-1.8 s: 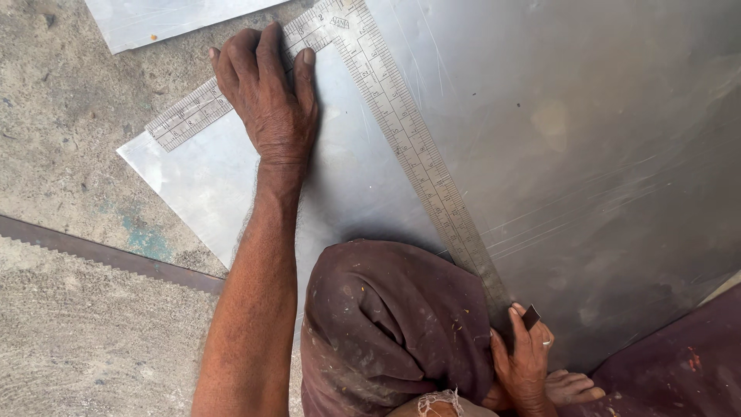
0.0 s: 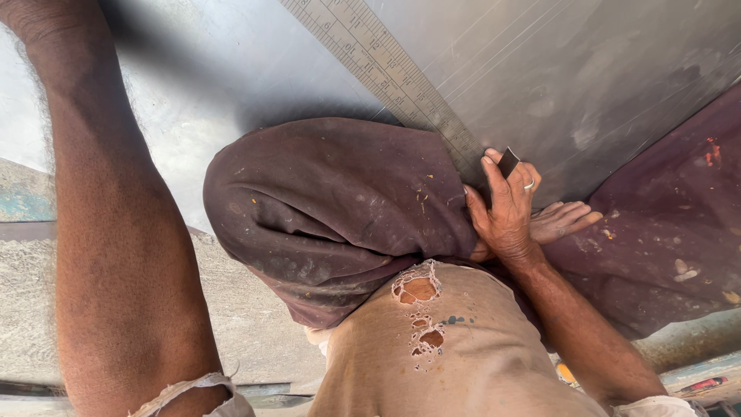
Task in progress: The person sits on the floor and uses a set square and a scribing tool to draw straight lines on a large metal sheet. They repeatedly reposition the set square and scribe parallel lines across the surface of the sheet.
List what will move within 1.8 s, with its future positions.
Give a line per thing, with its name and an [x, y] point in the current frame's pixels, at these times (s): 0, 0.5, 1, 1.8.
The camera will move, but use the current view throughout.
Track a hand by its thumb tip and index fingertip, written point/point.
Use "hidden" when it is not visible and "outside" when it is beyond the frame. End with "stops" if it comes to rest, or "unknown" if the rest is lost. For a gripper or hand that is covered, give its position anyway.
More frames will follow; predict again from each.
steel L-shaped set square: [353, 35] [360, 42] outside outside

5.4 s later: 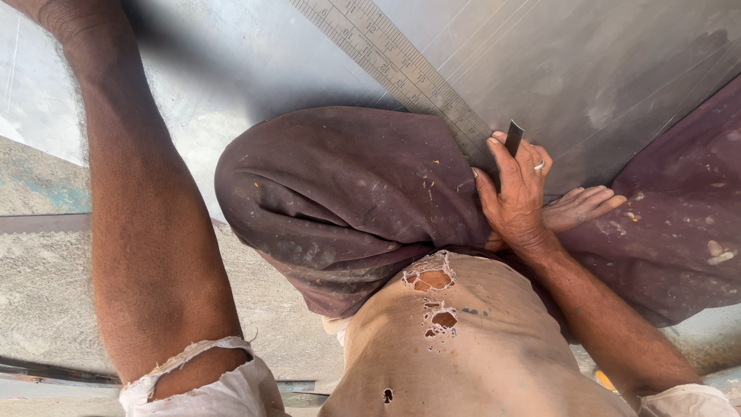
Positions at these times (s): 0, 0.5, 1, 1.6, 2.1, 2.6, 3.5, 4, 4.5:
steel L-shaped set square: [361, 32] [365, 32] outside outside outside outside outside outside outside
small black scribing blade: [513, 139] [518, 135] [543, 125] outside outside outside [518, 117] [515, 134] [518, 137]
right hand: [475, 174]/[491, 143] [476, 172]/[495, 138] [512, 154]/[522, 124] outside outside outside [518, 141]/[529, 106] [484, 177]/[502, 138] [484, 175]/[500, 143]

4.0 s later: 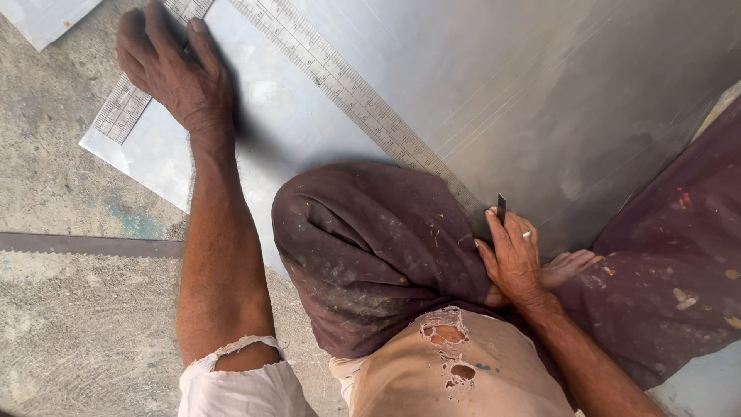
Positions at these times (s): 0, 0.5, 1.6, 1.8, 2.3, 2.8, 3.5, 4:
steel L-shaped set square: [315, 60] [345, 86] [326, 63] [327, 64] [328, 65] [336, 83] [358, 107] [361, 111]
small black scribing blade: [501, 208] [504, 212] [514, 216] [516, 219] [518, 224] [509, 224] stops
left hand: [195, 31]/[153, 1] [186, 23]/[161, 5] [208, 29]/[176, 7] [210, 31]/[178, 8] [209, 33]/[174, 8] [192, 28]/[169, 7] [181, 38]/[159, 25] [179, 40]/[162, 29]
right hand: [479, 245]/[491, 211] [479, 243]/[490, 215] [485, 246]/[497, 218] [488, 249]/[499, 221] [489, 253]/[500, 225] [483, 255]/[493, 225] stops

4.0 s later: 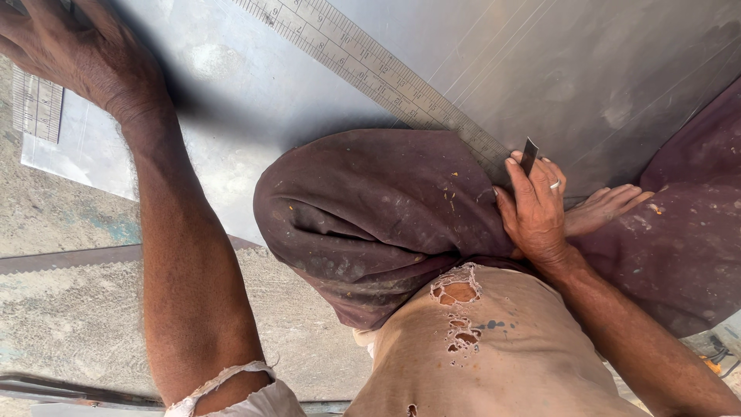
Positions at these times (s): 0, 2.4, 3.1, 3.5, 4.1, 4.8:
steel L-shaped set square: [338, 44] outside outside outside outside outside
small black scribing blade: [528, 156] hidden outside outside outside [492, 117]
left hand: outside [354, 51]/outside [385, 50]/outside [390, 56]/outside stops

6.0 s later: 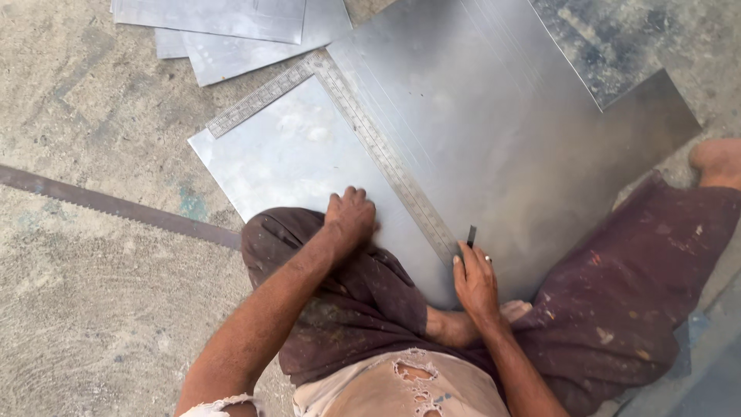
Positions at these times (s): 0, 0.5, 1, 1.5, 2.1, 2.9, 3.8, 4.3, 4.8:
steel L-shaped set square: [365, 127] [363, 128] [356, 130] [352, 128] [354, 134] [381, 178] [385, 190] [386, 193] [358, 142]
small black scribing blade: [471, 237] [479, 261] [482, 277] [487, 282] [485, 278] [472, 275] [469, 277] [469, 277] [471, 271]
left hand: [370, 222]/[358, 210] [300, 107]/[285, 92] [300, 111]/[277, 93] [297, 112]/[285, 94] [294, 112]/[278, 99] unknown
right hand: [457, 260]/[461, 242] [452, 283]/[469, 259] [453, 299]/[468, 272] [454, 304]/[469, 277] [450, 298]/[466, 270] [441, 296]/[455, 268] [438, 299]/[452, 270] [439, 297]/[452, 271] [442, 291]/[455, 266]

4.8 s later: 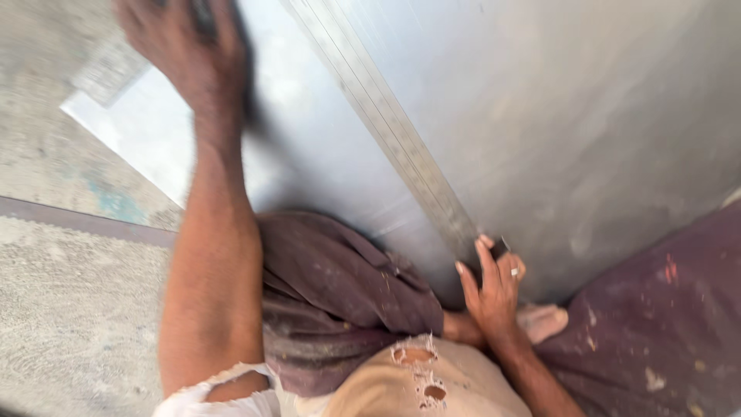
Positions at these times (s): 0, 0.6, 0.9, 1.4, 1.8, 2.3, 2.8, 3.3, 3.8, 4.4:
steel L-shaped set square: [353, 72] [344, 46] [349, 49] [348, 46] [346, 44] [359, 58] [367, 59] [372, 57] [370, 56] [373, 65]
small black scribing blade: [499, 248] [503, 249] [506, 252] [512, 258] [511, 258] [525, 235] [483, 43] outside outside [495, 218]
left hand: outside outside outside outside outside [295, 8]/outside [418, 140]/[367, 48] [418, 138]/[376, 57] [417, 138]/[378, 58] [416, 142]/[364, 50]
right hand: [460, 266]/[481, 242] [464, 265]/[485, 242] [466, 267]/[489, 244] [469, 272]/[492, 249] [469, 272]/[491, 249] [503, 253]/[514, 229] [480, 64]/[484, 53] outside outside [502, 239]/[508, 210]

